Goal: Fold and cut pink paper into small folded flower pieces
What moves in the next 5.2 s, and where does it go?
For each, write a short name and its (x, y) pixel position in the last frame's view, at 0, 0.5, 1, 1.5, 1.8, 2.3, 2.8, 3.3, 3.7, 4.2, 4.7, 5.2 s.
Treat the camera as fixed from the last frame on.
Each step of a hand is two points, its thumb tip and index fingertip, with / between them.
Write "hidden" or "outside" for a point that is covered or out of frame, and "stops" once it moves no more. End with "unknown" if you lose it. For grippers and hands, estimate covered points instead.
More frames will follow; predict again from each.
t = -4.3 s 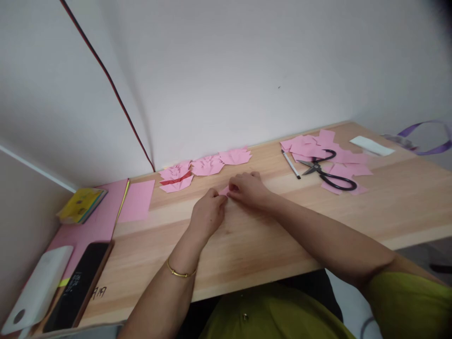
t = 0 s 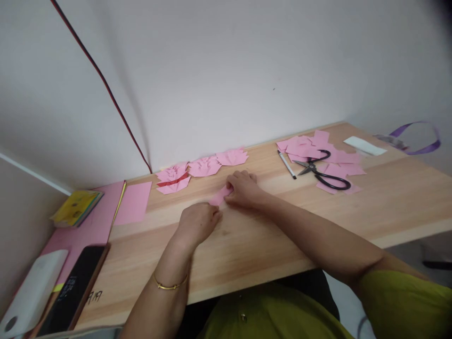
small folded pink paper strip: (220, 197) (221, 195) (224, 189) (222, 193) (220, 195) (220, 196) (219, 197) (219, 196) (217, 199) (220, 195) (225, 188) (224, 191)
left hand: (219, 213)/(215, 222) (219, 214)/(214, 222) (227, 208)/(226, 202) (225, 211)/(219, 213) (220, 213)/(215, 220) (219, 215)/(213, 223) (220, 215)/(213, 223) (220, 215)/(213, 223) (220, 215)/(213, 223) (219, 214)/(214, 221) (229, 207)/(228, 197) (226, 211)/(222, 211)
right hand: (228, 197)/(230, 189) (233, 187)/(234, 184) (231, 190)/(234, 186) (232, 189)/(234, 186) (232, 189)/(234, 186) (232, 188)/(234, 186) (225, 197)/(227, 188) (231, 187)/(232, 183) (224, 201)/(225, 192) (235, 188)/(235, 185) stops

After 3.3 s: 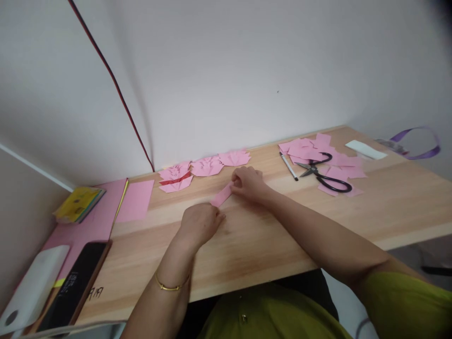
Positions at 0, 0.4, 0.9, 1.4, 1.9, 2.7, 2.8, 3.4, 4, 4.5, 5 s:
small folded pink paper strip: (222, 196) (219, 199) (223, 195) (228, 188) (226, 190) (224, 193) (223, 193) (221, 196) (218, 197) (214, 182) (212, 188)
left hand: (222, 215)/(215, 222) (222, 214)/(215, 222) (221, 213)/(216, 220) (231, 206)/(230, 197) (228, 210)/(224, 211) (217, 204)/(214, 205) (218, 204)/(213, 201) (216, 206)/(213, 200) (216, 204)/(212, 187) unknown
right hand: (233, 187)/(235, 183) (226, 201)/(227, 192) (237, 188)/(237, 185) (237, 186)/(237, 185) (238, 186)/(237, 185) (237, 187)/(237, 185) (237, 186)/(237, 186) (228, 197)/(225, 187) (230, 197)/(231, 193) (226, 185)/(232, 183) (225, 187)/(227, 187)

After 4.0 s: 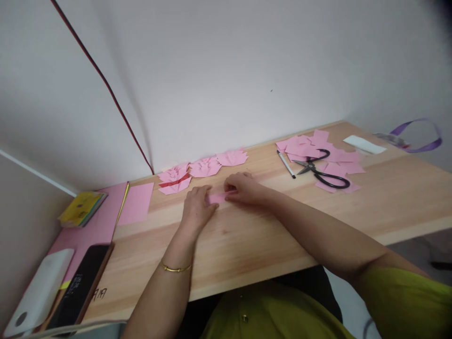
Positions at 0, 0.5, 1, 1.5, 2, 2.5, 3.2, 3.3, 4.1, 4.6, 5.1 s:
small folded pink paper strip: (217, 198) (211, 183) (209, 188) (209, 189) (207, 189) (208, 191) (208, 191) (208, 191) (208, 191) (209, 193) (213, 194)
right hand: (228, 197)/(229, 193) (223, 185)/(229, 183) (222, 187)/(224, 187) (221, 189)/(225, 187) (221, 192)/(223, 194) (219, 193)/(221, 191) (222, 189)/(223, 190) (223, 188)/(223, 188) (220, 190)/(223, 192) (218, 193)/(223, 194) (223, 192)/(223, 194)

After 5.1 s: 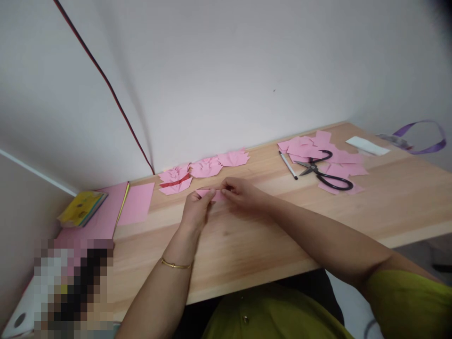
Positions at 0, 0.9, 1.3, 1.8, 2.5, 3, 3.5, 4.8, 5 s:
small folded pink paper strip: (214, 195) (216, 197) (218, 198) (220, 198) (224, 201) stops
left hand: (216, 191)/(217, 189) (219, 193)/(218, 191) (212, 190)/(212, 186) (217, 198)/(220, 196) (222, 203)/(226, 203) (224, 205)/(225, 205) stops

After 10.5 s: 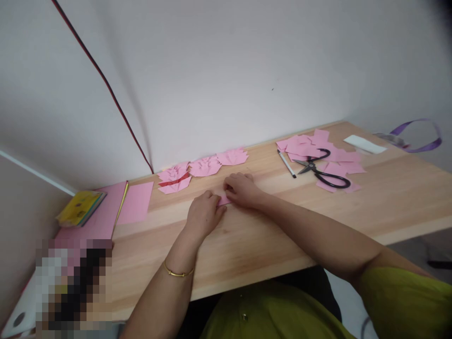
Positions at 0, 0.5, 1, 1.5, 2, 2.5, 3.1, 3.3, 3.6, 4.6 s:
small folded pink paper strip: (223, 200) (224, 201) (224, 200) (225, 201) (224, 200) (225, 201) (223, 199) (221, 198) (221, 199) (211, 185)
left hand: (223, 207)/(219, 206) (224, 207)/(225, 198) (224, 206)/(221, 206) (224, 207)/(223, 203) (224, 206)/(223, 200) (224, 206)/(222, 203) (219, 204)/(217, 201) (217, 205)/(213, 199) (217, 206)/(212, 200) (216, 191)/(214, 190)

